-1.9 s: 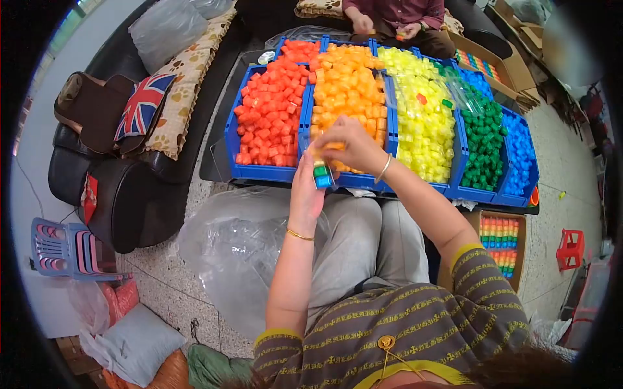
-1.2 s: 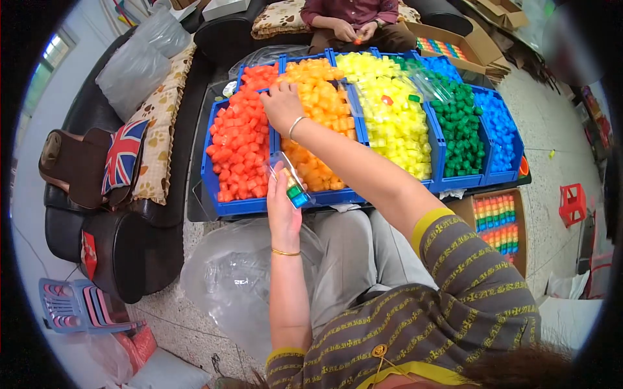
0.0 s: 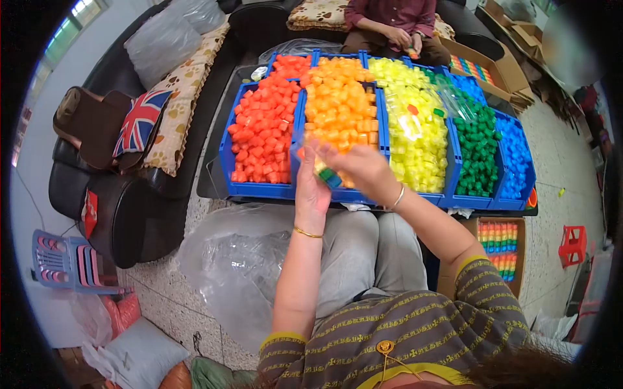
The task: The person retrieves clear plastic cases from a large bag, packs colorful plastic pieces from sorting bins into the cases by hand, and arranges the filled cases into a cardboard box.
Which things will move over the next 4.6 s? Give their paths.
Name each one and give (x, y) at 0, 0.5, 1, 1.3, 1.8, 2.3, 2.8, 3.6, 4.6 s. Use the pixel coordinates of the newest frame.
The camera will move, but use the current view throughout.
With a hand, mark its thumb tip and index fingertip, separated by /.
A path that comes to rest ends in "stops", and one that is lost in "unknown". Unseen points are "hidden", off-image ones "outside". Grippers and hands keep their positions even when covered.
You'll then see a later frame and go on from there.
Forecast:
clear plastic case: (321, 169) (295, 179) (303, 177) (305, 180) (335, 176) (385, 188) (401, 186) (431, 191) (442, 197)
clear plastic case: (317, 161) (294, 169) (303, 168) (309, 173) (339, 169) (392, 180) (408, 178) (438, 183) (447, 189)
red plastic piece: hidden hidden (290, 146) (299, 152) (332, 148) (386, 157) (403, 155) (432, 161) (443, 166)
orange plastic piece: hidden hidden hidden (348, 102) (350, 140) (389, 168) (405, 164) (435, 170) (445, 175)
yellow plastic piece: hidden hidden hidden hidden hidden hidden (425, 172) (439, 179) (447, 183)
green plastic piece: hidden hidden hidden hidden hidden hidden hidden (464, 182) (450, 193)
left hand: (311, 149)/(315, 141) (282, 163)/(293, 154) (288, 157)/(299, 148) (292, 161)/(308, 152) (322, 155)/(337, 148) (381, 168)/(391, 162) (400, 164)/(411, 163) (437, 176)/(437, 169) (451, 187)/(448, 177)
right hand: (342, 169)/(332, 161) (304, 82)/(300, 79) (299, 156)/(292, 148) (338, 108)/(341, 104) (353, 144)/(353, 137) (429, 135)/(431, 126) (431, 182)/(431, 166) (467, 190)/(470, 178) (492, 199)/(496, 188)

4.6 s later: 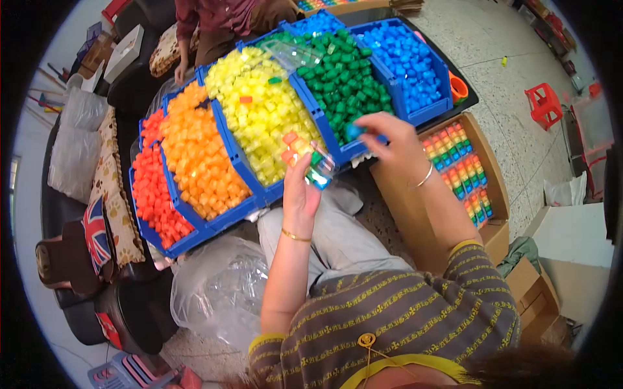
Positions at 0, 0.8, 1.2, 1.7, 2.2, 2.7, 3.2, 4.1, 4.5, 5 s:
clear plastic case: (308, 169) (260, 202) (281, 183) (311, 177) (327, 170) (312, 176) (271, 190) (227, 208) (218, 212) (191, 233)
clear plastic case: (310, 157) (262, 197) (284, 179) (315, 172) (330, 165) (315, 170) (272, 184) (228, 203) (218, 208) (191, 230)
clear plastic case: hidden hidden (285, 173) (318, 166) (333, 161) (317, 165) (273, 180) (227, 200) (218, 205) (191, 228)
red plastic piece: (290, 138) (241, 183) hidden hidden hidden hidden hidden hidden hidden hidden
orange plastic piece: (298, 145) (249, 190) hidden hidden hidden hidden hidden hidden hidden hidden
yellow plastic piece: (306, 151) (258, 195) hidden hidden hidden hidden hidden hidden hidden hidden
green plastic piece: (315, 159) (266, 201) hidden hidden hidden hidden hidden hidden hidden hidden
blue plastic piece: (354, 130) (275, 208) hidden hidden hidden hidden hidden hidden hidden hidden
blue plastic piece: hidden hidden hidden (419, 89) (346, 174) (332, 178) (288, 193) (242, 209) (235, 212) (206, 234)
green plastic piece: hidden hidden hidden hidden hidden (325, 149) (280, 184) (233, 204) (226, 207) (198, 231)
yellow plastic piece: hidden hidden hidden hidden hidden hidden (273, 137) (224, 198) (218, 200) (190, 228)
orange plastic piece: hidden hidden hidden hidden hidden hidden hidden (202, 143) (196, 203) (183, 225)
left hand: (308, 155)/(308, 142) (249, 195)/(260, 177) (278, 173)/(279, 159) (301, 165)/(308, 151) (324, 155)/(333, 146) (308, 161)/(319, 152) (261, 179)/(274, 166) (207, 205)/(220, 184) (205, 205)/(211, 189) (177, 238)/(184, 215)
right hand: (365, 137)/(361, 123) (289, 146)/(283, 143) (308, 189)/(304, 180) (414, 92)/(421, 87) (373, 124)/(368, 116) (333, 153)/(329, 143) (278, 144)/(274, 135) (214, 149)/(201, 147) (193, 196)/(196, 188) (159, 170)/(156, 166)

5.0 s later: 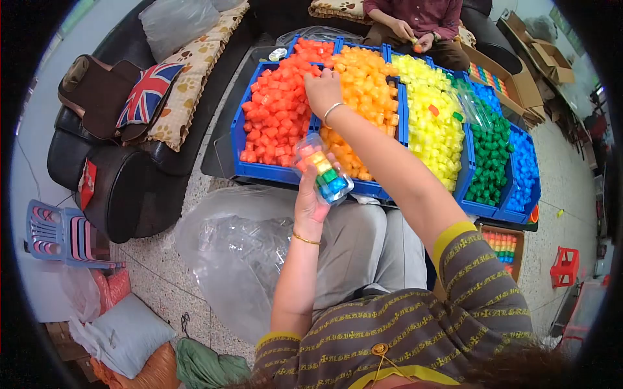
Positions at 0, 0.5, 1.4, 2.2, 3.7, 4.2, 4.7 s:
clear plastic case: (320, 172) (361, 176) (508, 311) (493, 307) hidden hidden hidden
clear plastic case: (323, 169) (364, 174) (509, 311) (494, 306) hidden hidden hidden
clear plastic case: (325, 167) (366, 174) (511, 311) (496, 306) hidden hidden hidden
clear plastic case: hidden hidden hidden hidden (504, 134) (484, 188) (474, 206)
blue plastic piece: (337, 185) (369, 190) hidden hidden hidden hidden hidden
green plastic piece: (330, 176) (366, 179) hidden hidden hidden hidden hidden
yellow plastic piece: (324, 166) (362, 168) hidden hidden hidden hidden hidden
red plastic piece: (313, 73) (375, 142) hidden hidden hidden hidden hidden
left hand: (306, 165)/(320, 149) (351, 161)/(361, 149) (485, 322)/(502, 304) (475, 326)/(491, 314) (492, 268)/(505, 242) (480, 178)/(475, 168) (471, 197)/(475, 188)
right hand: (310, 89)/(310, 83) (361, 144)/(367, 143) (510, 318)/(507, 312) (491, 312)/(492, 305) (507, 159)/(508, 147) (491, 202)/(492, 198) (517, 179)/(520, 175)

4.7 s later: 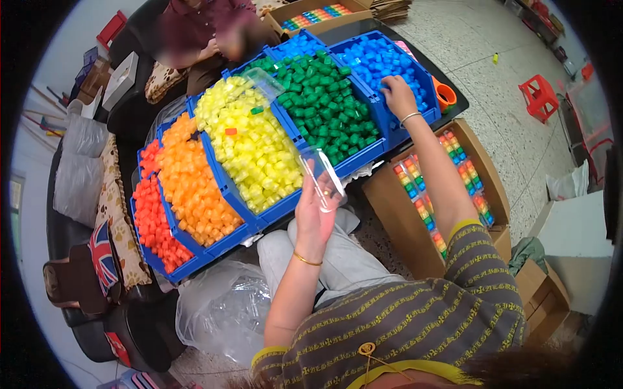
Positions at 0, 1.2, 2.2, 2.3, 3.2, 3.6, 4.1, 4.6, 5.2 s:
clear plastic case: (323, 179) (276, 207) (204, 240) (202, 245) (186, 258) (199, 249) (208, 247) (186, 274) (196, 257)
clear plastic case: hidden hidden hidden hidden hidden hidden (197, 148) (183, 268) (195, 250)
blue plastic piece: (385, 88) (282, 216) (217, 250) (214, 253) (199, 266) (213, 260) (221, 250) (197, 275) (207, 263)
green plastic piece: hidden (276, 206) (210, 245) (207, 248) (193, 263) (207, 255) (213, 247) (191, 274) (200, 259)
yellow plastic piece: hidden (270, 187) (204, 238) (201, 242) (187, 258) (201, 250) (206, 245) (185, 274) (194, 256)
orange plastic piece: hidden hidden (177, 185) (181, 185) (181, 254) (195, 245) (187, 260) (181, 274) hidden
left hand: (306, 178)/(312, 161) (265, 203)/(264, 185) (196, 238)/(195, 226) (194, 242)/(192, 230) (174, 258)/(176, 245) (184, 241)/(189, 231) (187, 240)/(191, 224) (169, 271)/(171, 258) (179, 247)/(182, 235)
right hand: (383, 88)/(383, 81) (278, 188)/(270, 181) (184, 188)/(177, 186) (186, 188)/(180, 183) (153, 218)/(148, 213) (184, 218)/(176, 209) (216, 155)/(206, 149) (161, 222)/(156, 219) (181, 241)/(176, 239)

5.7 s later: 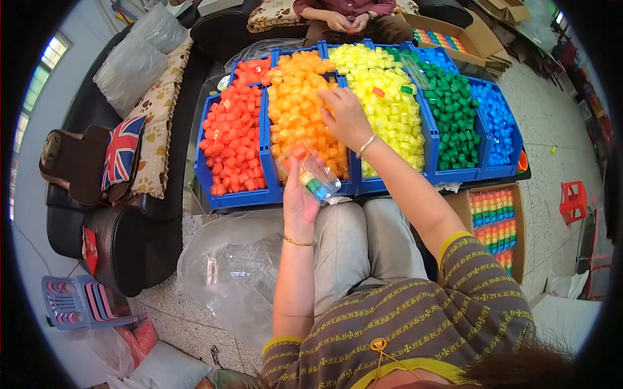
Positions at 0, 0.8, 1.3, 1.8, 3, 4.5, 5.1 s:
clear plastic case: (309, 179) (355, 176) (389, 174) (399, 174) (390, 159) (398, 157) (387, 149)
clear plastic case: (315, 168) (364, 166) (396, 167) (405, 167) (396, 154) (402, 153) (390, 144)
clear plastic case: hidden hidden hidden hidden (445, 76) (436, 72) (418, 136)
green plastic piece: (406, 89) (406, 89) (406, 89) (406, 89) (415, 151) (405, 157) (404, 152)
blue plastic piece: (321, 193) (365, 191) hidden hidden hidden hidden hidden
green plastic piece: (313, 185) (359, 183) hidden hidden hidden hidden hidden
yellow plastic piece: (307, 178) (354, 174) hidden hidden hidden hidden hidden
red plastic piece: (299, 152) (351, 147) (386, 146) (397, 145) (389, 135) (388, 133) hidden
orange plastic piece: (322, 100) (357, 156) hidden hidden (392, 142) (393, 141) hidden
yellow plastic piece: hidden (382, 123) (402, 161) hidden hidden (400, 149) hidden
left hand: (290, 159)/(307, 149) (348, 156)/(361, 151) (384, 154)/(393, 149) (396, 153)/(400, 146) (395, 149)/(397, 141) (400, 143)/(400, 136) (404, 135)/(381, 123)
right hand: (324, 112)/(321, 95) (381, 126)/(384, 115) (407, 166)/(405, 158) (412, 163)/(411, 154) (420, 162)/(420, 147) (419, 82)/(421, 81) (411, 155)/(407, 149)

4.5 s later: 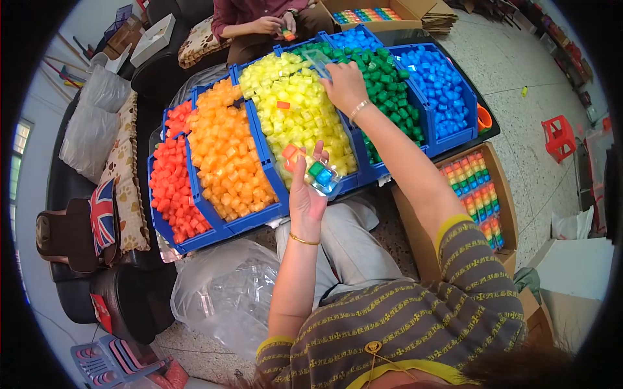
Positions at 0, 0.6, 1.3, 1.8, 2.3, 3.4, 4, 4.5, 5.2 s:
clear plastic case: (309, 172) (293, 168) (298, 161) (324, 171) (344, 179) (321, 187) (290, 196) (255, 207) (267, 201)
clear plastic case: (311, 166) (295, 162) (302, 157) (328, 167) (348, 175) (323, 182) (291, 191) (256, 202) (268, 197)
clear plastic case: (320, 65) (290, 161) (310, 153) (336, 163) (354, 172) (318, 183) (276, 197) (237, 213) (248, 209)
clear plastic case: hidden hidden (327, 72) (331, 166) (351, 172) (323, 179) (291, 188) (256, 200) (268, 195)
green plastic piece: (316, 169) (311, 166) (306, 162) hidden hidden hidden hidden hidden hidden
blue plastic piece: (324, 177) (313, 177) (314, 170) hidden hidden hidden hidden hidden hidden
blue plastic piece: hidden hidden hidden (424, 81) (362, 180) (337, 193) (306, 201) (270, 212) (282, 207)
green plastic piece: hidden hidden hidden hidden hidden (331, 183) (299, 193) (262, 204) (275, 199)
yellow plastic piece: hidden hidden hidden hidden hidden (323, 168) (289, 180) (255, 197) (267, 191)
orange plastic piece: hidden hidden hidden hidden hidden hidden hidden (242, 141) (258, 184)
left hand: (304, 157)/(307, 148) (302, 150)/(284, 141) (282, 151)/(292, 139) (313, 154)/(321, 142) (343, 162)/(349, 155) (314, 172)/(323, 161) (281, 184)/(291, 171) (239, 201)/(253, 184) (244, 197)/(261, 174)
right hand: (321, 79)/(324, 76) (316, 168)/(314, 161) (335, 80)/(340, 77) (417, 84)/(424, 80) (363, 177)/(361, 173) (333, 170)/(331, 166) (292, 164)/(287, 156) (252, 145)/(243, 143) (279, 106)/(277, 98)

